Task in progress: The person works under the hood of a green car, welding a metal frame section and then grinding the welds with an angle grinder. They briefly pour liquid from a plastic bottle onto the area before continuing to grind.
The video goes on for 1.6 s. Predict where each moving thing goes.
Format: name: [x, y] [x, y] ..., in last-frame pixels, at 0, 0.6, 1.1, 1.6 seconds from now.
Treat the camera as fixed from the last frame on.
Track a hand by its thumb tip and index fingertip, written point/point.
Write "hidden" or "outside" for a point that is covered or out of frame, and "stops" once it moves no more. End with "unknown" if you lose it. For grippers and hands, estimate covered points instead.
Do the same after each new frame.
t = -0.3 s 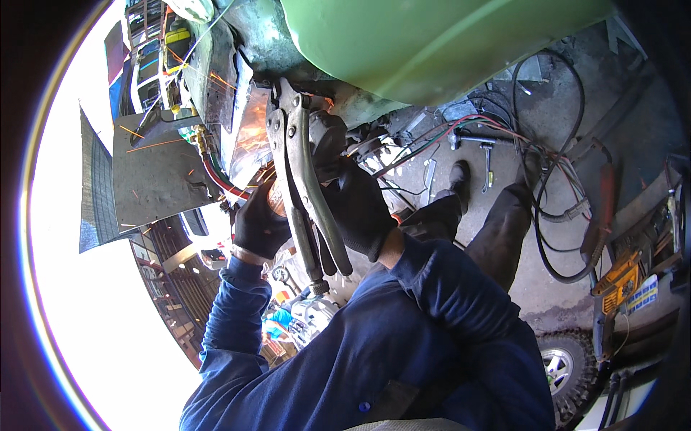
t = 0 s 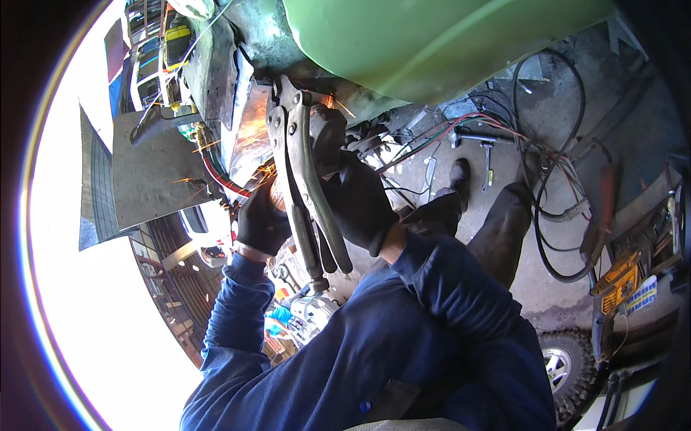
left hand: [296, 209]/[277, 179] [291, 210]/[269, 177] [274, 203]/[266, 183] [282, 211]/[273, 187]

